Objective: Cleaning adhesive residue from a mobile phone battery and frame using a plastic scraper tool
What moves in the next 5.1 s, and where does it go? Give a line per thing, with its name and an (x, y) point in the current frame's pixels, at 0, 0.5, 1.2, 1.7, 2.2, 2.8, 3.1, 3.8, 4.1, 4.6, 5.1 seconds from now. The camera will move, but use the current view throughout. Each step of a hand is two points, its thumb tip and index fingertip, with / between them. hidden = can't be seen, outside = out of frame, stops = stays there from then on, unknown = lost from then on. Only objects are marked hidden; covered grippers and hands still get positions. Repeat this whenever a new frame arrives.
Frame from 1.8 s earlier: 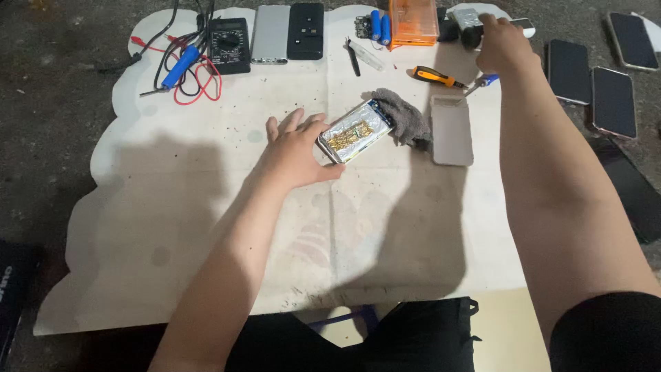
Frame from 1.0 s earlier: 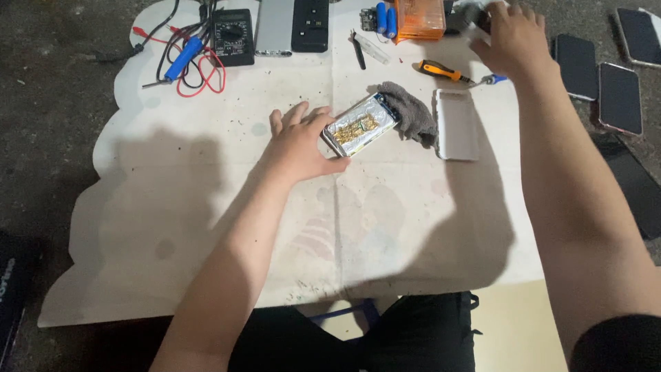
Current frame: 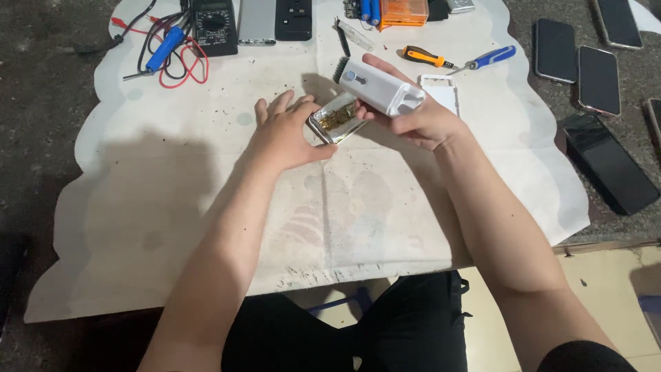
white cleaning brush with dark bristles: (379, 87) (380, 81) (370, 74) (373, 63) (340, 77) (347, 79) (399, 61) (350, 76) (391, 58) (377, 64) (357, 73)
silver foil battery with yellow edges: (339, 118) (340, 117) (339, 118) (339, 117) (327, 124) (329, 123) (341, 114) (331, 122) (339, 115) (339, 116) (333, 119)
white casing with circuit board: (343, 116) (344, 115) (345, 117) (344, 116) (329, 129) (330, 129) (347, 111) (334, 125) (346, 112) (345, 114) (338, 121)
left hand: (334, 151)/(322, 113) (336, 149)/(320, 112) (333, 151)/(318, 114) (338, 149)/(314, 109) (336, 150)/(313, 97) (341, 148)/(313, 104) (338, 149)/(313, 109) (337, 151)/(309, 115) (336, 149)/(312, 105) (336, 149)/(313, 107) (336, 149)/(310, 117)
right hand: (387, 132)/(366, 60) (384, 123)/(365, 63) (373, 56)/(371, 69) (361, 80)/(372, 72) (331, 95)/(341, 83) (341, 100)/(348, 83) (393, 71)/(401, 52) (341, 98)/(349, 77) (384, 68)/(393, 51) (367, 77)/(382, 52) (349, 92)/(357, 69)

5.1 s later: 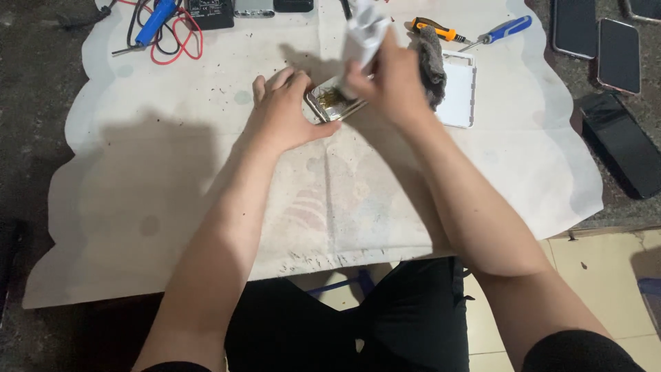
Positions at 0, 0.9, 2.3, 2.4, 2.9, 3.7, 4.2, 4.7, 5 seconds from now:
white cleaning brush with dark bristles: (362, 46) (359, 40) (329, 61) (360, 49) (334, 61) (366, 43) (341, 50) (338, 56) (384, 37)
silver foil battery with yellow edges: (336, 97) (338, 97) (320, 105) (334, 98) (320, 106) (338, 96) (331, 102) (322, 106) (342, 94)
white casing with circuit board: (341, 99) (343, 98) (321, 113) (337, 102) (320, 113) (343, 97) (333, 108) (323, 113) (349, 93)
left hand: (338, 129)/(311, 96) (340, 129)/(309, 98) (335, 129)/(309, 80) (339, 129)/(311, 95) (329, 130)/(311, 84) (338, 131)/(313, 91) (337, 129)/(309, 78) (332, 132)/(315, 76) (337, 128)/(313, 87)
right hand: (353, 67)/(362, 42) (348, 59)/(361, 35) (327, 87)/(337, 67) (349, 74)/(359, 46) (327, 87)/(336, 64) (359, 59)/(377, 52) (333, 71)/(341, 43) (332, 80)/(338, 53) (373, 53)/(385, 28)

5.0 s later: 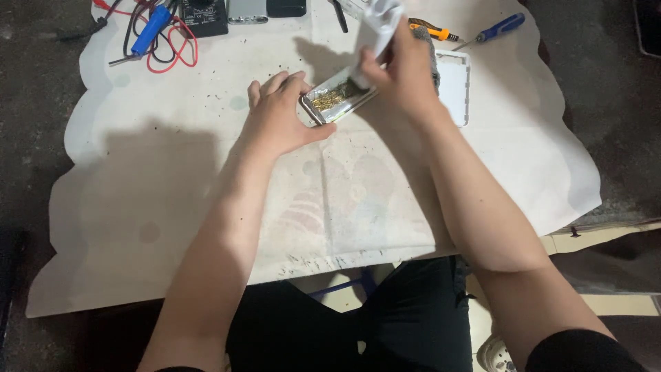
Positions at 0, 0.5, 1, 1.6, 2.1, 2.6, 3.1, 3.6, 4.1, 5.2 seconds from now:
white cleaning brush with dark bristles: (376, 39) (335, 60) (375, 41) (388, 36) (337, 63) (333, 63) (342, 58) (362, 45) (376, 35) (367, 40)
silver foil battery with yellow edges: (337, 97) (319, 106) (336, 97) (337, 96) (324, 106) (321, 108) (324, 105) (334, 98) stops
white casing with circuit board: (344, 95) (321, 115) (343, 96) (345, 93) (326, 113) (322, 115) (327, 110) (342, 95) stops
right hand: (365, 55)/(376, 30) (330, 88)/(331, 57) (363, 58)/(376, 21) (381, 51)/(385, 21) (334, 85)/(336, 53) (330, 85)/(333, 62) (333, 82)/(339, 59) (354, 67)/(362, 39) (365, 50)/(375, 32) (356, 54)/(364, 29)

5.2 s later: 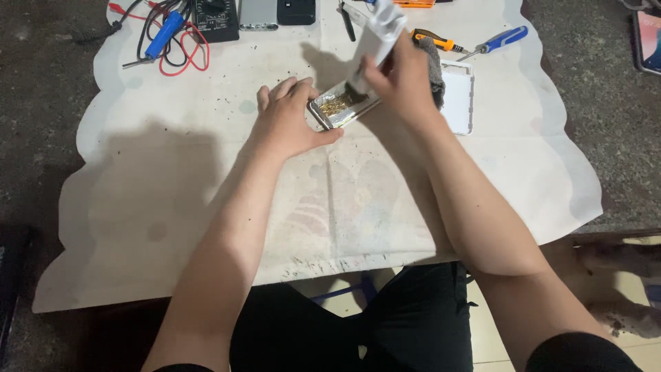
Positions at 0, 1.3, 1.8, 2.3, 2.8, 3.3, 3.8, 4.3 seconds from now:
white cleaning brush with dark bristles: (375, 49) (382, 46) (393, 45) (379, 56) (347, 63) (437, 25) (412, 56) (411, 57)
white casing with circuit board: (348, 101) (348, 100) (350, 99) (348, 101) (334, 117) (352, 97) (348, 98) (345, 99)
gray cloth rag: (435, 72) (435, 72) (435, 72) (435, 72) (435, 72) (447, 82) (455, 88) (440, 93)
right hand: (364, 62)/(373, 38) (373, 59)/(385, 44) (383, 64)/(389, 39) (371, 74)/(380, 49) (339, 85)/(350, 65) (425, 30)/(445, 11) (369, 55)/(405, 30) (353, 87)/(377, 87)

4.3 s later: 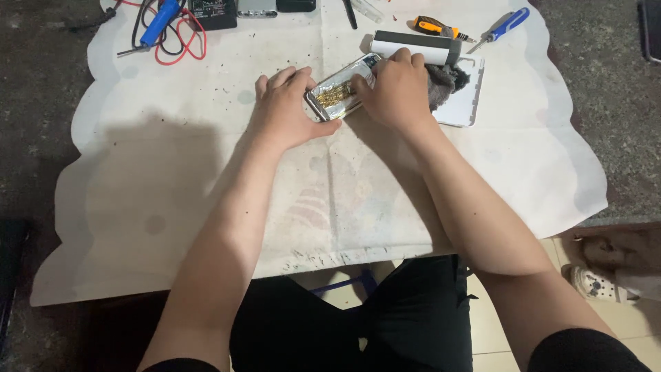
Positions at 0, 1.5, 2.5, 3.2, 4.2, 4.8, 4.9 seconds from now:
silver foil battery with yellow edges: (342, 93) (354, 87) (350, 90) (352, 93) (369, 79) (352, 116) (352, 116)
white casing with circuit board: (346, 89) (337, 100) (337, 102) (338, 104) (320, 93) (297, 66) (297, 64)
left hand: (339, 127)/(313, 89) (332, 130)/(315, 91) (330, 131)/(316, 90) (330, 132)/(319, 87) (319, 121)/(303, 77) (282, 94)/(253, 49) (299, 93)/(279, 53)
right hand: (355, 77)/(379, 76) (380, 101)/(370, 63) (377, 105)/(365, 63) (372, 109)/(367, 70) (386, 99)/(386, 51) (382, 105)/(378, 71) (399, 56)/(411, 26)

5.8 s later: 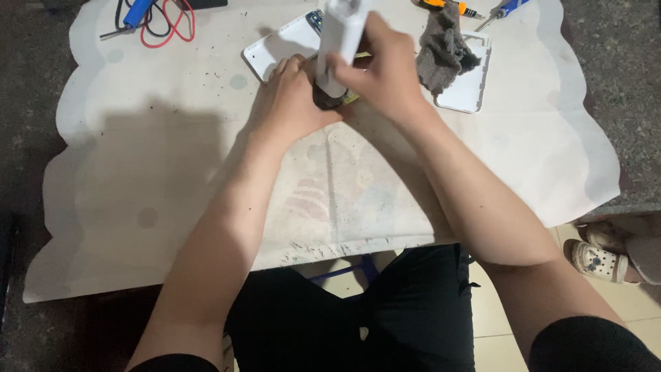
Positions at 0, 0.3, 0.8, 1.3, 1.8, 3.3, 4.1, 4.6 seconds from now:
white cleaning brush with dark bristles: (339, 46) (394, 27) (375, 29) (357, 42) (332, 48) (361, 34) (354, 35) (341, 43)
silver foil battery with yellow edges: (341, 93) (354, 80) (352, 82) (345, 86) (330, 95) (348, 83) (347, 83) (340, 87)
right hand: (332, 59)/(350, 40) (396, 21)/(410, 23) (374, 29)/(390, 33) (358, 53)/(370, 34) (336, 73)/(339, 39) (364, 32)/(378, 18) (357, 42)/(361, 16) (341, 60)/(349, 39)

